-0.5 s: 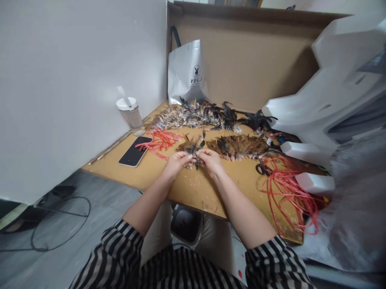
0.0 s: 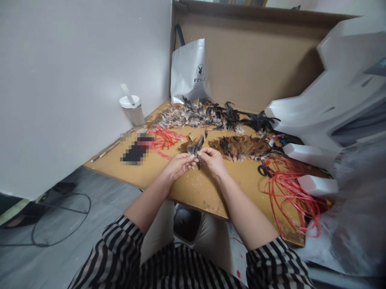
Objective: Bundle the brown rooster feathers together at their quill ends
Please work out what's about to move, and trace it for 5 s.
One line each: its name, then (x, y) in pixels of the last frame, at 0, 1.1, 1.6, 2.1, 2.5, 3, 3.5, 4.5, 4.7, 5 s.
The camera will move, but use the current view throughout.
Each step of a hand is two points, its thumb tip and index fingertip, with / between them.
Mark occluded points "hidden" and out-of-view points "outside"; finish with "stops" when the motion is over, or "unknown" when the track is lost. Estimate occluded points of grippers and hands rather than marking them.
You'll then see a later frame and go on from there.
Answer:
small bunch of brown and dark rooster feathers: (196, 150) (197, 148) (188, 145) (177, 131) (181, 136) (178, 131) (179, 126) (184, 129) (191, 132) (193, 134)
left hand: (194, 157)/(196, 157) (197, 159)/(196, 160) (192, 154)/(193, 155) (181, 137)/(181, 136) (186, 143)/(187, 143) (184, 136)/(184, 135) (183, 133)/(184, 132) (188, 135)/(189, 134) (194, 139)/(195, 139) (197, 141)/(198, 141)
right hand: (198, 152)/(199, 154) (196, 153)/(197, 156) (203, 148)/(202, 148) (210, 148)/(210, 149) (191, 162)/(195, 155) (194, 156)/(194, 155) (211, 138)/(211, 140) (205, 131)/(206, 134) (204, 136)/(205, 137) (199, 139)/(199, 141)

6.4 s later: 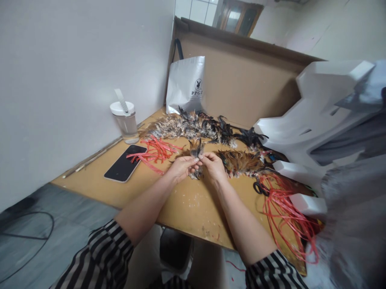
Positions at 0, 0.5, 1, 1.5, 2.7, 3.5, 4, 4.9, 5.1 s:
small bunch of brown and dark rooster feathers: (197, 151) (192, 148) (187, 144) (186, 145) (195, 151) stops
single dark feather: (202, 147) (202, 147) (200, 144) (199, 140) (199, 151) hidden hidden hidden hidden
left hand: (199, 161)/(200, 162) (196, 156)/(196, 158) (192, 152)/(192, 153) (192, 152)/(192, 153) (197, 159)/(196, 161) stops
right hand: (200, 156)/(202, 157) (206, 148)/(206, 151) (199, 149)/(204, 148) (199, 146)/(199, 149) (198, 160)/(200, 159) (200, 157)/(200, 157) (200, 157)/(202, 161) stops

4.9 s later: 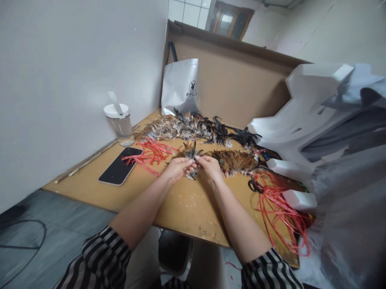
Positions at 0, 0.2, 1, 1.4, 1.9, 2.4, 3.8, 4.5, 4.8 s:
small bunch of brown and dark rooster feathers: (192, 153) (192, 153) (193, 153) (191, 153) (193, 153) (192, 151) (179, 146) (183, 148) (184, 149)
left hand: (194, 161)/(195, 163) (194, 161)/(194, 163) (195, 162)/(196, 164) (195, 162)/(195, 166) (197, 164)/(196, 165) (195, 161)/(195, 164) (185, 152)/(184, 153) (187, 155)/(188, 156) (188, 156)/(189, 157)
right hand: (196, 157)/(199, 163) (196, 157)/(199, 163) (195, 157)/(199, 162) (195, 159)/(196, 161) (195, 159)/(195, 159) (196, 157)/(195, 158) (198, 167)/(198, 168) (198, 164)/(201, 169) (194, 164)/(195, 167)

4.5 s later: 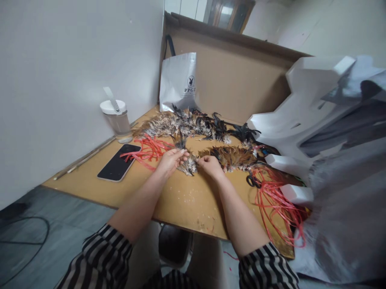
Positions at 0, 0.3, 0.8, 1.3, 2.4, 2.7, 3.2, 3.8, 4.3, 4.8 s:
small bunch of brown and dark rooster feathers: (181, 144) (182, 145) (185, 147) (188, 147) (191, 151) stops
left hand: (186, 151)/(186, 152) (187, 152)/(187, 153) (188, 155)/(190, 156) (189, 155)/(191, 156) (193, 158)/(194, 161) (194, 159)/(193, 163) (192, 156)/(192, 160) (194, 158)/(193, 162) stops
right hand: (197, 160)/(200, 165) (192, 160)/(194, 163) (197, 154)/(197, 156) (197, 152)/(193, 156) (195, 155)/(196, 158) stops

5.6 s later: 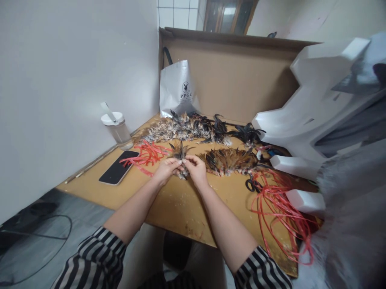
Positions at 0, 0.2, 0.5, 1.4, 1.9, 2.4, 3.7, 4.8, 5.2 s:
small bunch of brown and dark rooster feathers: (181, 153) (178, 152) (179, 154) (166, 147) (161, 146) (165, 147) (178, 150) stops
left hand: (182, 162)/(184, 164) (180, 160)/(182, 161) (181, 163)/(183, 162) (170, 154)/(172, 153) (167, 153)/(168, 152) (169, 155)/(171, 153) (178, 159)/(180, 159) (181, 162)/(183, 164) (181, 161)/(182, 164)
right hand: (184, 160)/(185, 159) (182, 164)/(182, 159) (182, 164)/(182, 162) (193, 161)/(192, 162) (190, 161)/(189, 163) (185, 166)/(185, 167) (185, 154)/(185, 160) (182, 157)/(184, 160) (181, 157)/(183, 160)

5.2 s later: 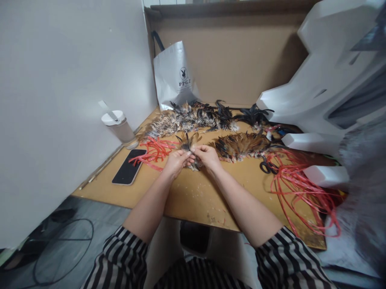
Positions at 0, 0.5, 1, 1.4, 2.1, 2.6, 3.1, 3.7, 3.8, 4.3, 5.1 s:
small bunch of brown and dark rooster feathers: (189, 144) (189, 144) (189, 143) (188, 143) (181, 141) (183, 142) (184, 143) (192, 149) (191, 148) (189, 146) (186, 145)
left hand: (193, 153)/(193, 156) (193, 153)/(193, 155) (193, 153)/(193, 155) (193, 154)/(193, 156) (188, 149)/(188, 149) (189, 150)/(189, 151) (190, 151)/(191, 151) (194, 158)/(196, 157) (193, 157)/(195, 156) (192, 155)/(194, 154) (191, 153)/(191, 154)
right hand: (192, 149)/(194, 152) (192, 148)/(195, 151) (192, 148)/(194, 151) (191, 150)/(192, 153) (205, 151)/(207, 154) (204, 162)/(204, 163) (203, 157)/(203, 155) (201, 151)/(203, 149) (201, 150)/(203, 149) (194, 148)/(196, 150) (192, 149)/(193, 148)

